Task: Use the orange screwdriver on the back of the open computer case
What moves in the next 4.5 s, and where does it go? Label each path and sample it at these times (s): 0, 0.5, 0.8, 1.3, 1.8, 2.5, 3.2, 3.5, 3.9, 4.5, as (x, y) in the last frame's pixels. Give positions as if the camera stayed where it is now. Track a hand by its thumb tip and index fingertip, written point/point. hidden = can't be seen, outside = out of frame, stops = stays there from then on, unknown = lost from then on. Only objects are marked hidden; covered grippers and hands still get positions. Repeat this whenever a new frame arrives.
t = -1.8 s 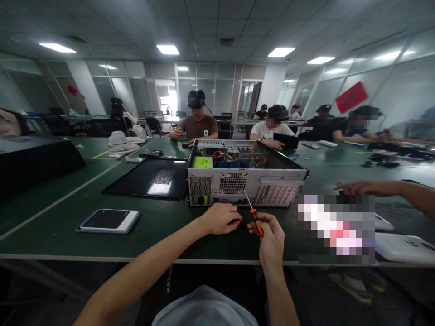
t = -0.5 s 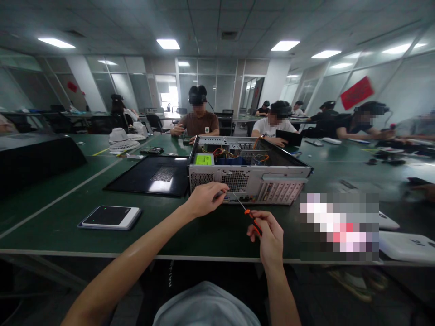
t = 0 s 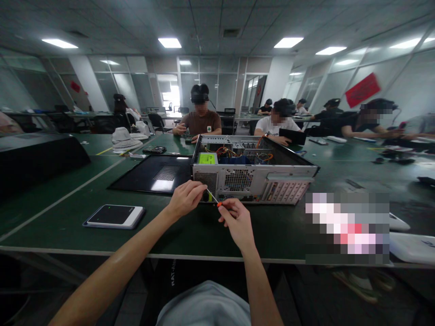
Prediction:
orange and black screwdriver: (220, 205) (222, 213) (225, 209) (224, 210) (223, 210) (231, 207) (231, 209) (200, 221) (188, 224) (188, 223)
left hand: (201, 190)/(208, 188) (202, 189)/(208, 188) (203, 189)/(207, 189) (208, 189)/(203, 188) (206, 191)/(201, 187) (203, 196)/(200, 189) (204, 206)/(206, 205) (197, 200)/(205, 196) (194, 197)/(202, 186) (190, 199)/(198, 183)
right hand: (219, 205)/(223, 206) (222, 213)/(222, 212) (225, 210)/(225, 210) (224, 209)/(225, 210) (222, 211)/(222, 210) (238, 203)/(246, 203) (257, 210)/(244, 207) (195, 238)/(195, 225) (177, 249)/(178, 234) (176, 250)/(176, 236)

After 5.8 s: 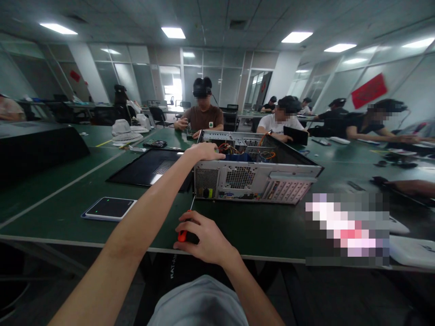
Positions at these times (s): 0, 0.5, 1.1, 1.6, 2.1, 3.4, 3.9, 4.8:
right hand: (172, 249)/(175, 235) (177, 240)/(174, 225) (173, 249)/(177, 233) (176, 243)/(174, 229) (174, 247)/(176, 232) (176, 248)/(174, 228) (175, 247)/(175, 229) (173, 248)/(179, 232)

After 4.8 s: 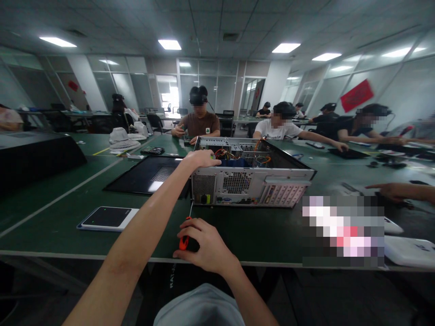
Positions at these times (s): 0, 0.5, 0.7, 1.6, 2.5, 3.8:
orange and black screwdriver: (187, 228) (188, 228) (188, 227) (189, 203) (183, 201) (189, 199)
right hand: (171, 257)/(177, 239) (173, 257)/(180, 239) (172, 258)/(179, 238) (172, 224)/(181, 206) (167, 218)/(184, 209) (178, 217)/(191, 204)

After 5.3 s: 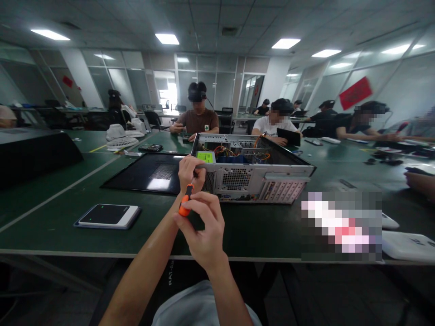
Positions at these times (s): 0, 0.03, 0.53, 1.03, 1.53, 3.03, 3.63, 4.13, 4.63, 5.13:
right hand: (178, 213)/(182, 206) (177, 213)/(179, 206) (177, 217)/(174, 212) (182, 212)/(185, 199) (187, 215)/(179, 199) (180, 214)/(187, 202) (188, 214)/(182, 197) (188, 214)/(180, 202) (176, 218)/(177, 207) (182, 213)/(191, 199)

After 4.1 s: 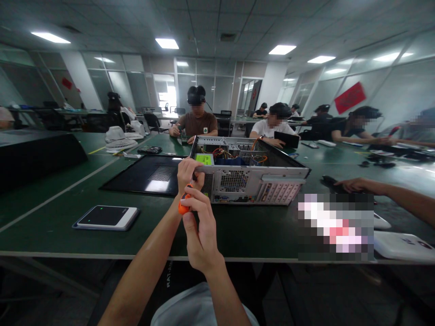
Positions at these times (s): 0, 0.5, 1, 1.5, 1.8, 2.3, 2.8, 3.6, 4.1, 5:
orange and black screwdriver: (187, 197) (188, 197) (190, 197) (189, 194) (190, 199) (189, 196) (187, 198) (189, 194) (190, 194) (202, 200)
left hand: (198, 171)/(203, 167) (196, 171)/(203, 167) (196, 171)/(202, 167) (194, 170)/(202, 167) (197, 171)/(203, 168) (194, 169)/(202, 167) (196, 171)/(202, 166) (194, 170)/(202, 166) (193, 169)/(202, 166) (196, 162)/(202, 167)
right hand: (187, 214)/(179, 203) (174, 218)/(176, 207) (181, 213)/(190, 200) (189, 214)/(184, 198) (176, 217)/(173, 212) (181, 214)/(181, 200) (175, 218)/(173, 207) (181, 219)/(179, 198) (185, 214)/(181, 197) (203, 224)/(204, 202)

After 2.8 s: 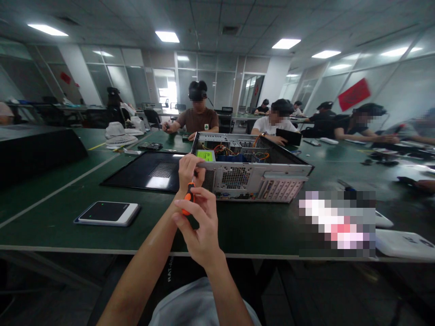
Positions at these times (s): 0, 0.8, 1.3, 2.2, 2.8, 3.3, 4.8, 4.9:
orange and black screwdriver: (189, 195) (191, 190) (192, 190) (204, 197) (217, 196) (273, 194) (268, 210) (268, 209)
left hand: (197, 168)/(204, 163) (196, 166)/(204, 163) (195, 166)/(204, 163) (198, 158)/(203, 164) (196, 153)/(201, 157) (196, 152)/(201, 158) (240, 214)/(243, 216) (239, 218)/(245, 216)
right hand: (176, 214)/(175, 203) (183, 215)/(181, 194) (186, 211)/(183, 193) (205, 220)/(206, 198) (226, 220)/(226, 198) (302, 208)/(298, 196) (289, 217)/(287, 211) (289, 217)/(287, 212)

